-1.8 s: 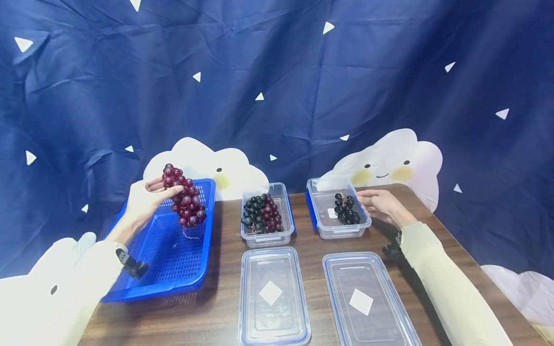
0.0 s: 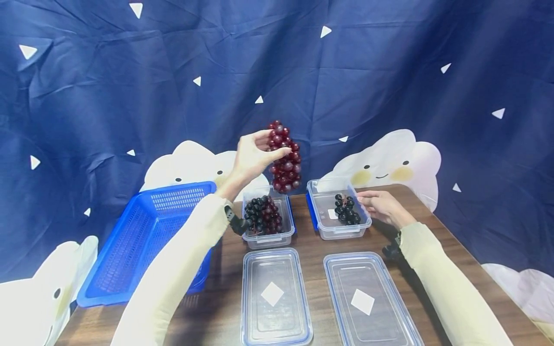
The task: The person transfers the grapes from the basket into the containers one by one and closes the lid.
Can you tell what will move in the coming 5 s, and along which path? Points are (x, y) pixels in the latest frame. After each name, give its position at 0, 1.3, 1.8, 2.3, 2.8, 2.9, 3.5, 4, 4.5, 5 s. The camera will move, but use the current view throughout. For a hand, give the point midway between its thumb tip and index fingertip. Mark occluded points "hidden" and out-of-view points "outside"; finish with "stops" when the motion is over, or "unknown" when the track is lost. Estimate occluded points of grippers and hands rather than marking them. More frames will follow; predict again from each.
large bunch of red grapes: (284, 158) (328, 182) (329, 201) (330, 206) (330, 208) (330, 208) (327, 205) stops
left hand: (290, 141) (332, 165) (336, 189) (331, 189) (329, 184) (331, 182) (337, 250) (334, 287) (342, 288) (344, 299)
right hand: (362, 198) (363, 198) (363, 198) (363, 198) (363, 198) (363, 198) (377, 220) (393, 266) (398, 277) (395, 275)

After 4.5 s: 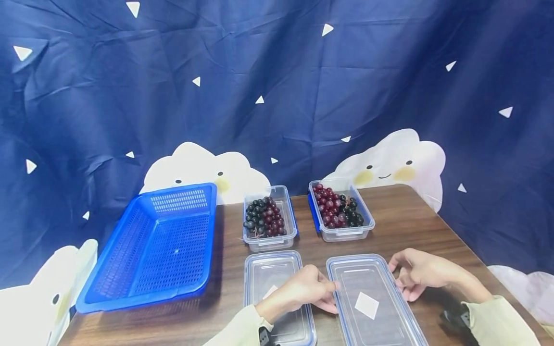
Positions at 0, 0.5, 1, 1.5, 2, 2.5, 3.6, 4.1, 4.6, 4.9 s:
clear lid with blue rim: (371, 305) (372, 303) (369, 280) (350, 229) (343, 201) (342, 198) (343, 185) (349, 178) (343, 199) (341, 201)
left hand: (346, 292) (348, 303) (337, 270) (324, 219) (320, 196) (320, 194) (321, 184) (321, 183) (324, 195) (324, 198)
right hand: (403, 280) (400, 278) (394, 255) (378, 215) (369, 193) (366, 193) (372, 178) (377, 167) (366, 194) (366, 195)

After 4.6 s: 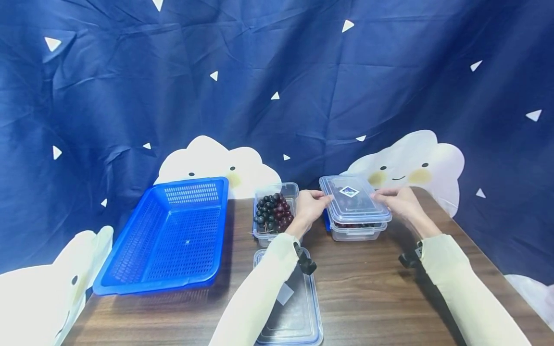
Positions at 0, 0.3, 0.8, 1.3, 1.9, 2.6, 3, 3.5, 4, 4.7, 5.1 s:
left hand: (335, 195) (335, 197) (337, 199) (336, 202) (338, 208) (328, 200) (335, 203) stops

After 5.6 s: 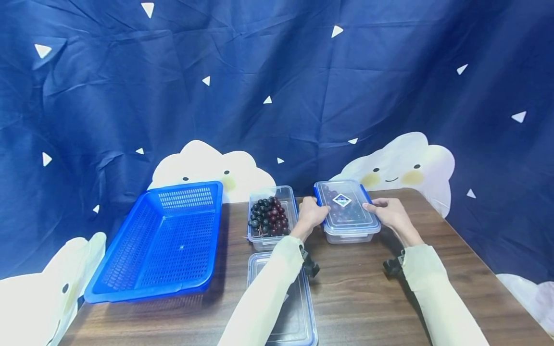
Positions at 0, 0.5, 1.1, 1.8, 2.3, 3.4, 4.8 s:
clear lid with blue rim: (285, 300) (285, 300) (285, 300) (285, 300) (278, 298) (275, 291) (273, 194)
left hand: (331, 207) (331, 208) (330, 204) (268, 277) (252, 290) (245, 290) (253, 194)
right hand: (375, 204) (373, 204) (374, 203) (324, 239) (311, 282) (312, 274) (304, 186)

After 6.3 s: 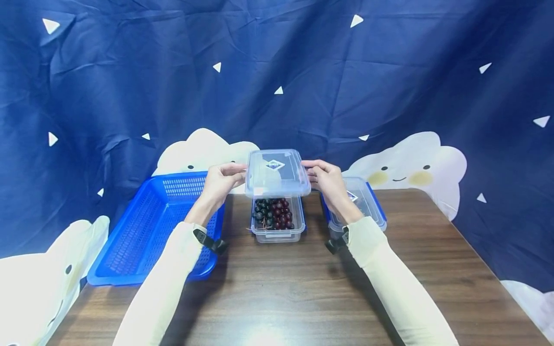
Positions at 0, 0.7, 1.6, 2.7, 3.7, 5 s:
clear lid with blue rim: (277, 172) (274, 194) (275, 199) (278, 205) stops
left hand: (253, 171) (256, 192) (260, 201) stops
right hand: (311, 166) (299, 187) (300, 193) (306, 200) (304, 200) (305, 209)

